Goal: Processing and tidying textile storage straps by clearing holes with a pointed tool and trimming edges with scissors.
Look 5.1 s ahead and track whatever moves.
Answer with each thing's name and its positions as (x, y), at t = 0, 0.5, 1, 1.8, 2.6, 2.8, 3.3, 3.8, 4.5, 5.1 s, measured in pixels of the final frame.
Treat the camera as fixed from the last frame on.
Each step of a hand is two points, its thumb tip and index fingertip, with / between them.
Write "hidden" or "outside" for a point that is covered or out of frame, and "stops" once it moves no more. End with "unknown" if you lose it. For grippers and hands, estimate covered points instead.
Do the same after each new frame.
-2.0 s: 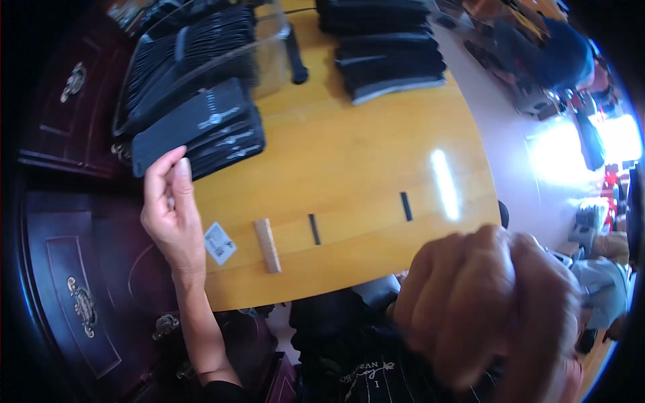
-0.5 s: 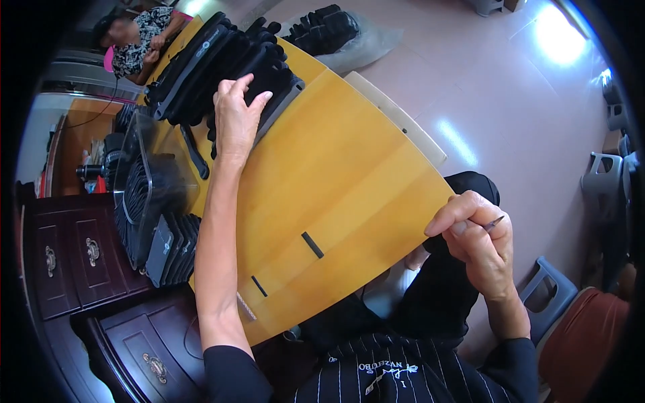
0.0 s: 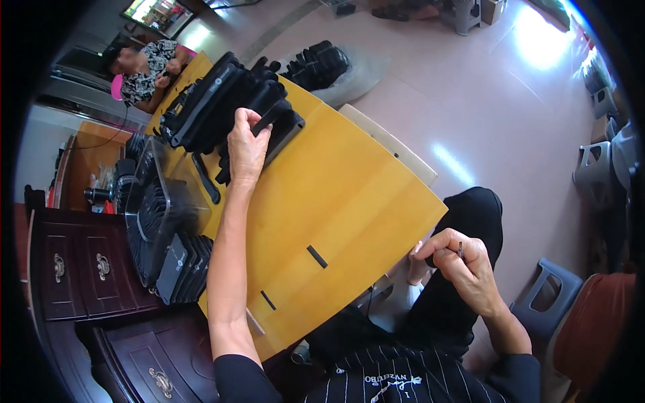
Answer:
small pointed metal tool: (461, 250) (309, 169) (292, 146) (311, 138) (376, 311) (373, 277) (370, 286) (367, 264) (373, 282) (349, 265)
bundle of black and grey straps: (268, 117) (265, 117) (257, 123) (216, 303) (327, 312) (349, 322) (341, 337) (334, 309) (300, 326) (284, 296)
left hand: (269, 123)/(256, 119) (269, 116)/(258, 110) (272, 117)/(268, 113) (188, 287)/(220, 298) (347, 309)/(334, 291) (365, 335)/(360, 316) (337, 328)/(365, 317) (337, 325)/(326, 312) (339, 307)/(326, 289) (322, 280)/(306, 269)
right hand: (446, 250)/(425, 255) (323, 166)/(308, 150) (293, 147)/(284, 119) (290, 141)/(290, 139) (346, 311)/(366, 299) (354, 294)/(367, 306) (344, 298)/(350, 288) (343, 272)/(364, 285) (348, 276)/(361, 286) (353, 268)/(354, 282)

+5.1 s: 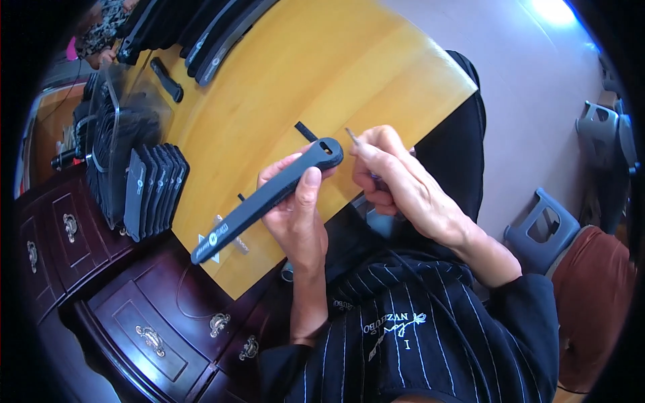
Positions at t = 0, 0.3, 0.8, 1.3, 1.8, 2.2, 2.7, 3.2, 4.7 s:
small pointed metal tool: (358, 144) (331, 164) (323, 164) (324, 165) (328, 160) (326, 167) (326, 166) (317, 173) (323, 173)
bundle of black and grey straps: (268, 196) (262, 191) (262, 195) (263, 197) (272, 207) (267, 202) (275, 215) (299, 233) (292, 235)
left hand: (319, 169)/(296, 156) (303, 164)/(285, 154) (304, 166)/(286, 159) (301, 168)/(286, 158) (314, 169)/(287, 160) (308, 171)/(280, 162) (311, 172)/(278, 165) (312, 180)/(282, 171) (315, 184)/(281, 184)
right hand: (365, 147)/(365, 170) (347, 174)/(345, 165) (339, 172)/(335, 163) (340, 171)/(335, 166) (349, 161)/(335, 167) (344, 169)/(331, 173) (345, 161)/(325, 169) (338, 173)/(321, 178) (328, 188)/(316, 153)

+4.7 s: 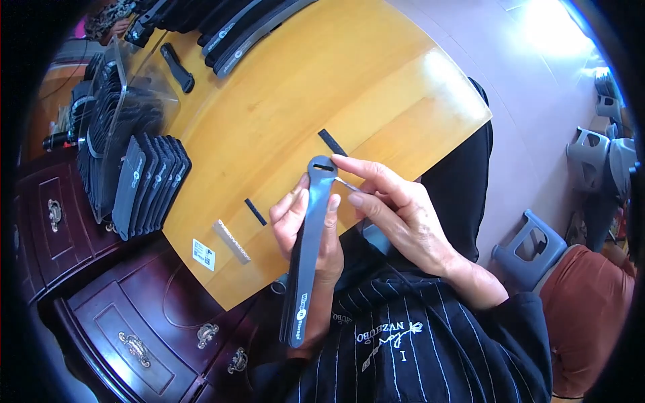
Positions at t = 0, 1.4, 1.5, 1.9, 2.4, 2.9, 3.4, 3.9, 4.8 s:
small pointed metal tool: (349, 185) (362, 198) (370, 199) (364, 187) (416, 180) (373, 184) (365, 157) (362, 206) (320, 29)
bundle of black and grey straps: (308, 247) (297, 209) (295, 214) (293, 218) (282, 179) (254, 169) (254, 167) (304, 171) (308, 198)
single grey strap: hidden hidden hidden (295, 213) (291, 178) (258, 163) (272, 179) (316, 196) (359, 20)
left hand: (335, 196)/(303, 193) (368, 204)/(350, 178) (372, 208)/(357, 186) (376, 217)/(379, 207) (296, 211)/(341, 222) (312, 214)/(336, 219) (296, 211)/(328, 223) (304, 218)/(344, 248) (316, 254)/(345, 265)
right hand: (353, 201)/(343, 164) (387, 207)/(387, 196) (394, 205)/(393, 193) (388, 188)/(389, 180) (391, 231)/(378, 155) (359, 261)/(340, 181) (354, 177)/(359, 171) (339, 234)/(325, 206) (334, 35)/(341, 29)

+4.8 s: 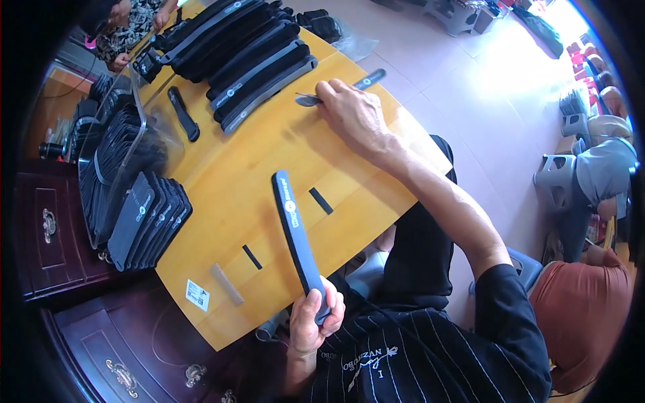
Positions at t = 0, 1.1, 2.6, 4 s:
small pointed metal tool: (310, 98) (329, 201) (327, 245) (322, 233)
bundle of black and grey straps: (299, 245) (256, 252) (312, 300) (284, 300)
single grey strap: (343, 92) (311, 114) stops
left hand: (308, 291)/(332, 301) (287, 256)/(284, 234) (320, 255)/(294, 255) (316, 261)/(288, 254)
right hand: (321, 104)/(327, 99) (341, 210)/(347, 199) (341, 251)/(337, 239) (340, 237)/(334, 226)

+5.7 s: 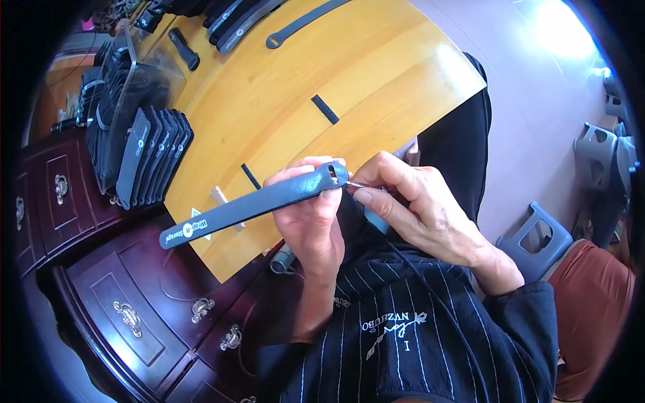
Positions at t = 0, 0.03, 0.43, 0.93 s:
small pointed metal tool: (361, 185) (361, 185) (350, 156) (360, 133)
bundle of black and grey straps: (257, 204) (257, 204) (265, 211) (291, 141)
left hand: (337, 185)/(303, 167) (339, 187)/(303, 169) (357, 189)/(324, 176) (344, 196)/(345, 189)
right hand: (364, 195)/(367, 186) (364, 194)/(367, 186) (368, 171)/(375, 163) (377, 147)/(381, 127)

